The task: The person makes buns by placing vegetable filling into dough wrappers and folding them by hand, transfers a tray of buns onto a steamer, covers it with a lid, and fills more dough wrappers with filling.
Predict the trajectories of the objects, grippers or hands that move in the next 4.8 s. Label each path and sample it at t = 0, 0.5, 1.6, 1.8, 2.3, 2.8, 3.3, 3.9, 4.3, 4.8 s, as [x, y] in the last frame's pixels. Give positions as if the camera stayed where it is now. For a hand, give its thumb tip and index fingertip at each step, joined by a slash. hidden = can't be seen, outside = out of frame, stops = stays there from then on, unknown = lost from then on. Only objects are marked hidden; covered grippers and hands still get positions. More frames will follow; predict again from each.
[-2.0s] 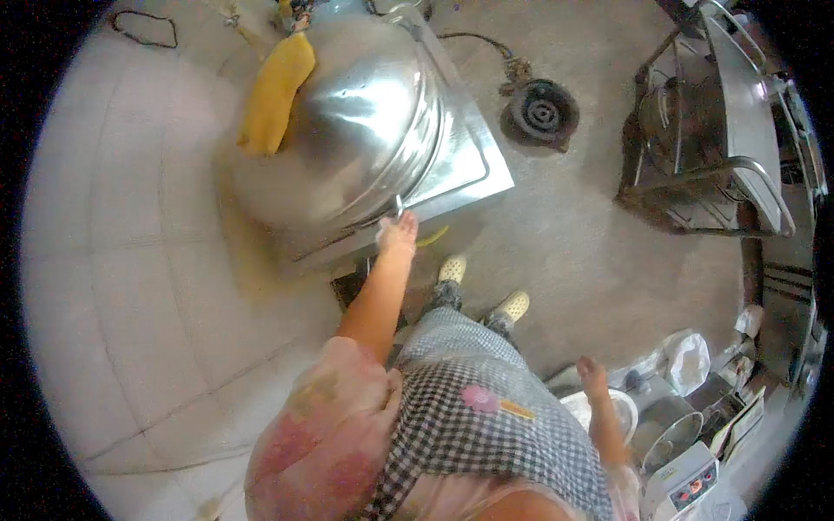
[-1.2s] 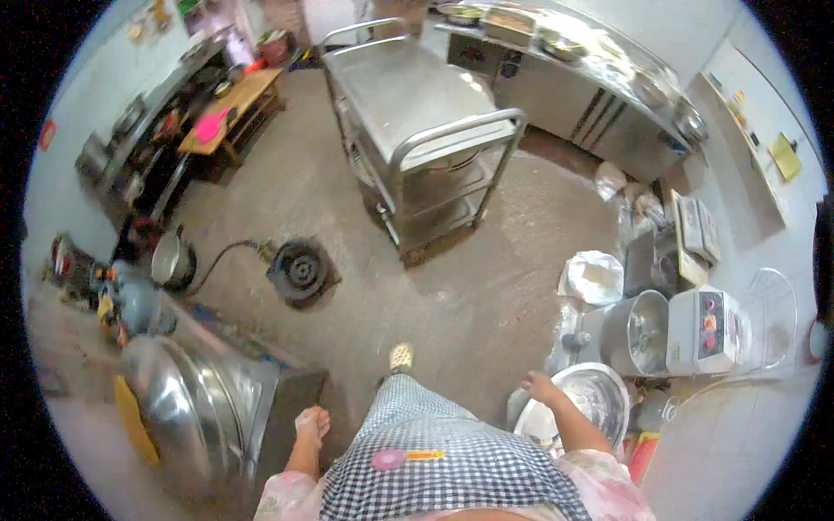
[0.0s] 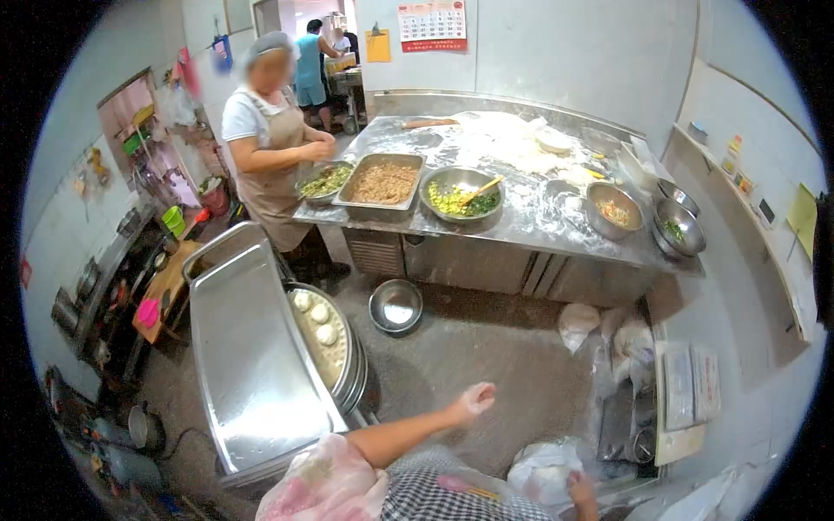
flattened dough wrapper: hidden hidden [562, 194] [560, 195] [554, 200] [548, 205] [548, 205] [552, 207] [555, 209] [558, 211]
steel bowl of carrot filling: [614, 210] [614, 210] [622, 230] [623, 225] [621, 197] stops
left hand: [493, 402]/[494, 391] [560, 235]/[548, 222] [572, 202]/[568, 191] [566, 206]/[564, 196] [567, 208]/[558, 194] [538, 183]/[530, 173] [540, 170]/[531, 166] [557, 215]/[557, 207] [566, 210]/[557, 193] [561, 216]/[553, 202]
right hand: [568, 480]/[568, 477] [596, 362]/[596, 360] [653, 228]/[654, 228] [656, 214]/[656, 213] [607, 174]/[604, 174] [538, 181]/[537, 181] [558, 196]/[559, 196] [591, 227]/[589, 228] [591, 236]/[588, 238] [588, 225]/[588, 230]

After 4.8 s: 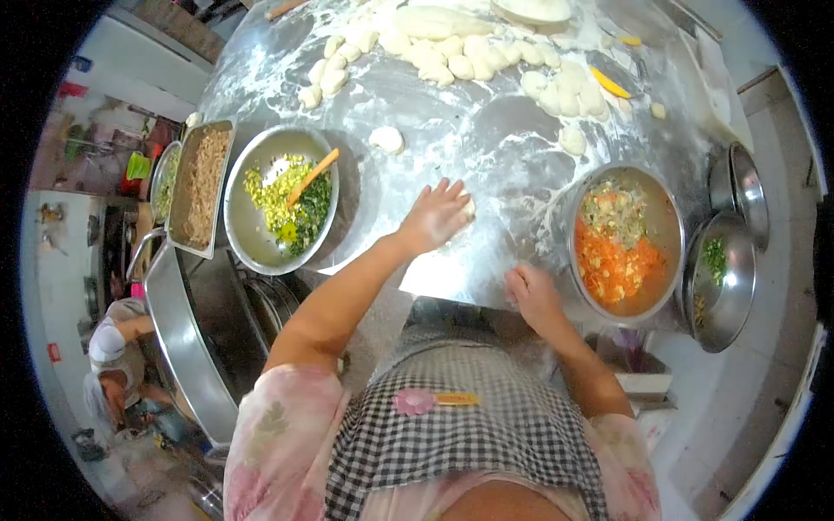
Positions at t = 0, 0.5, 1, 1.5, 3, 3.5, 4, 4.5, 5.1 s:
flattened dough wrapper: [467, 208] [440, 225] [409, 278] [326, 287] [205, 288] [219, 290] [238, 274] [378, 281] [461, 280]
wooden filling spatula: [314, 175] [314, 175] [314, 175] [314, 175] [278, 165] [272, 195] [301, 177] [439, 265] [657, 347]
left hand: [465, 229]/[455, 189] [439, 215]/[433, 204] [423, 255]/[432, 251] [344, 281]/[336, 259] [222, 282]/[220, 270] [244, 282]/[235, 270] [270, 271]/[269, 256] [403, 288]/[408, 269] [477, 316]/[484, 324]
right hand: [510, 277]/[510, 281] [460, 202]/[456, 203] [463, 209]/[467, 191] [330, 251]/[337, 242] [279, 167]/[281, 165] [274, 196]/[279, 192] [299, 185]/[310, 185] [449, 310]/[456, 294] [650, 381]/[649, 369]

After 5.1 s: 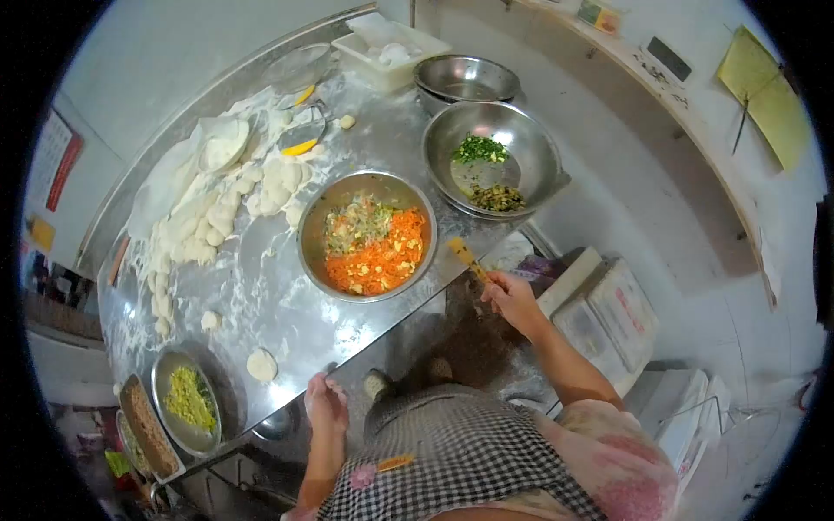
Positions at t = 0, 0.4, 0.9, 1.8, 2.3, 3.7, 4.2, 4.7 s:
flattened dough wrapper: [262, 365] [262, 365] [280, 354] [310, 337] [343, 283] [295, 388] [283, 443] [271, 454]
wooden filling spatula: [469, 260] [461, 256] [347, 321] [290, 262] [579, 172] hidden [227, 458] [231, 460]
steel colander with chopped greens: [491, 159] [491, 159] [491, 159] [491, 159] [513, 159] [472, 172] stops
left hand: [312, 376]/[320, 377] [227, 358]/[234, 354] [268, 328]/[250, 319] [322, 332]/[315, 322] [365, 268]/[360, 261] [311, 400]/[294, 376] [294, 459]/[277, 441] [271, 470]/[269, 448]
right hand: [486, 288]/[480, 281] [489, 283]/[481, 276] [382, 338]/[377, 330] [317, 287]/[331, 284] [561, 192]/[568, 187] [335, 303]/[327, 289] [255, 454]/[253, 443] [257, 454]/[258, 445]

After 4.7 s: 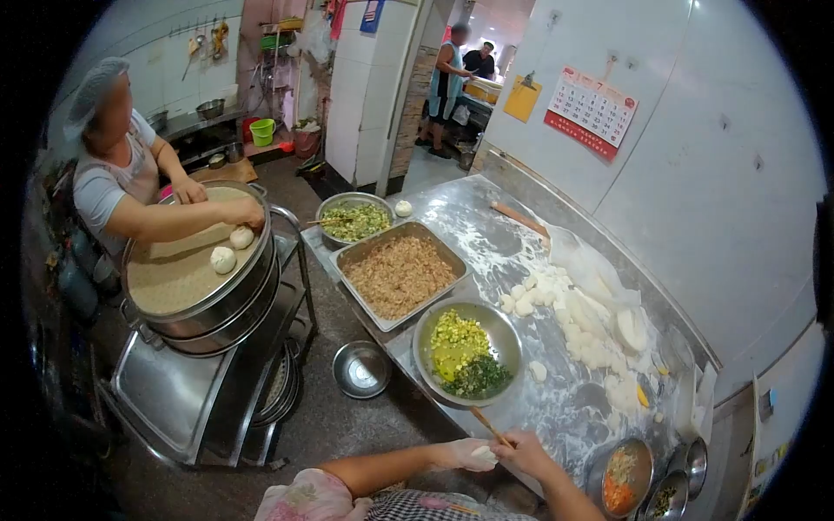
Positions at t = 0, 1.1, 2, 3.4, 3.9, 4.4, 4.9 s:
flattened dough wrapper: [482, 455] [479, 455] [471, 461] [486, 457] [444, 375] [423, 335] [423, 327]
wooden filling spatula: [490, 427] [486, 432] [474, 438] [495, 432] [443, 337] [423, 297] [423, 289]
left hand: [492, 467]/[501, 458] [495, 456]/[498, 452] [489, 464]/[491, 455] [502, 455]/[503, 447] [452, 362]/[461, 367] [427, 314]/[440, 321] [427, 304]/[440, 316]
right hand: [493, 448]/[497, 447] [493, 448]/[497, 447] [487, 456]/[489, 452] [503, 448]/[503, 441] [445, 350]/[452, 344] [426, 308]/[432, 303] [427, 301]/[432, 296]

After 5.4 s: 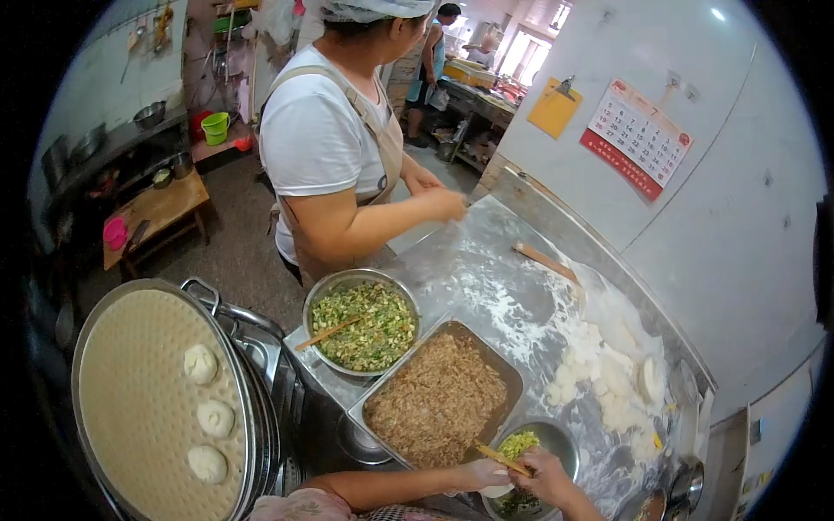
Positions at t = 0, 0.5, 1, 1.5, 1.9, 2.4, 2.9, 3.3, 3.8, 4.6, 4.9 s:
flattened dough wrapper: [496, 485] [491, 489] [490, 498] [500, 519] outside [455, 520] outside [553, 514] [553, 514] [580, 513] [609, 513]
wooden filling spatula: [503, 460] [504, 466] [513, 487] [535, 510] [592, 470] [710, 321] [606, 500] outside outside [646, 507] outside
left hand: [511, 481]/[516, 476] [508, 485]/[513, 480] [515, 504]/[519, 496] outside outside outside outside [601, 507]/[595, 496] [593, 516]/[592, 505] outside/[621, 520] outside
right hand: [513, 477]/[516, 469] [514, 484]/[521, 476] [514, 504]/[522, 494] [546, 519]/[548, 514] [607, 495]/[612, 485] [676, 391]/[664, 392] outside/[593, 517] outside outside [640, 520]/[634, 520] outside

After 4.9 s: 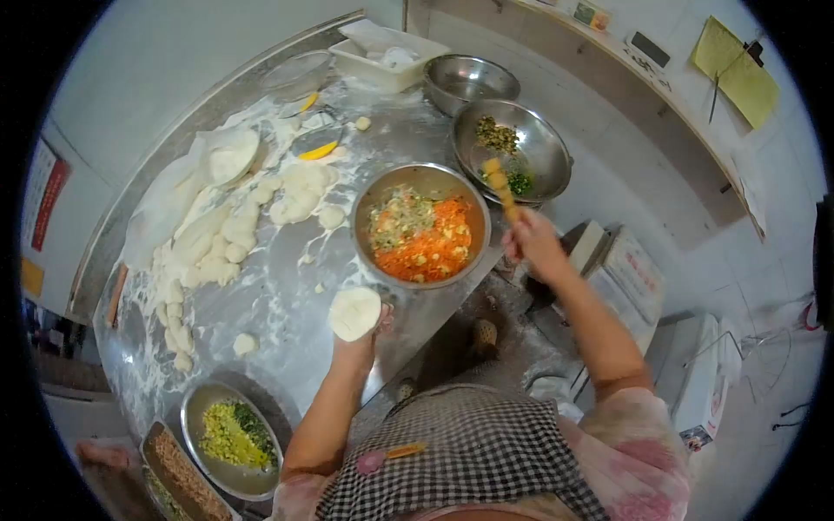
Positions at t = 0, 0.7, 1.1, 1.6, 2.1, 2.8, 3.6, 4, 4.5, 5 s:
flattened dough wrapper: [354, 313] [466, 148] [463, 157] [463, 153] [472, 160] stops
wooden filling spatula: [502, 190] [535, 132] [514, 139] [497, 127] [520, 145] [508, 142] [529, 131] [524, 130] [525, 132] [538, 152]
left hand: [380, 301]/[375, 294] [505, 134]/[489, 129] [486, 147]/[472, 141] [486, 144]/[469, 134] [489, 149]/[478, 135] [487, 148]/[475, 132] [488, 147]/[474, 131] [486, 146]/[472, 132] [486, 152]/[474, 132] [488, 154]/[475, 136]
right hand: [513, 223]/[505, 220] [550, 143]/[546, 141] [528, 150]/[522, 150] [522, 134]/[513, 135] [536, 159]/[532, 158] [526, 152]/[517, 151] [542, 145]/[535, 144] [533, 139]/[522, 136] [541, 144]/[533, 145] [553, 156]/[547, 160]

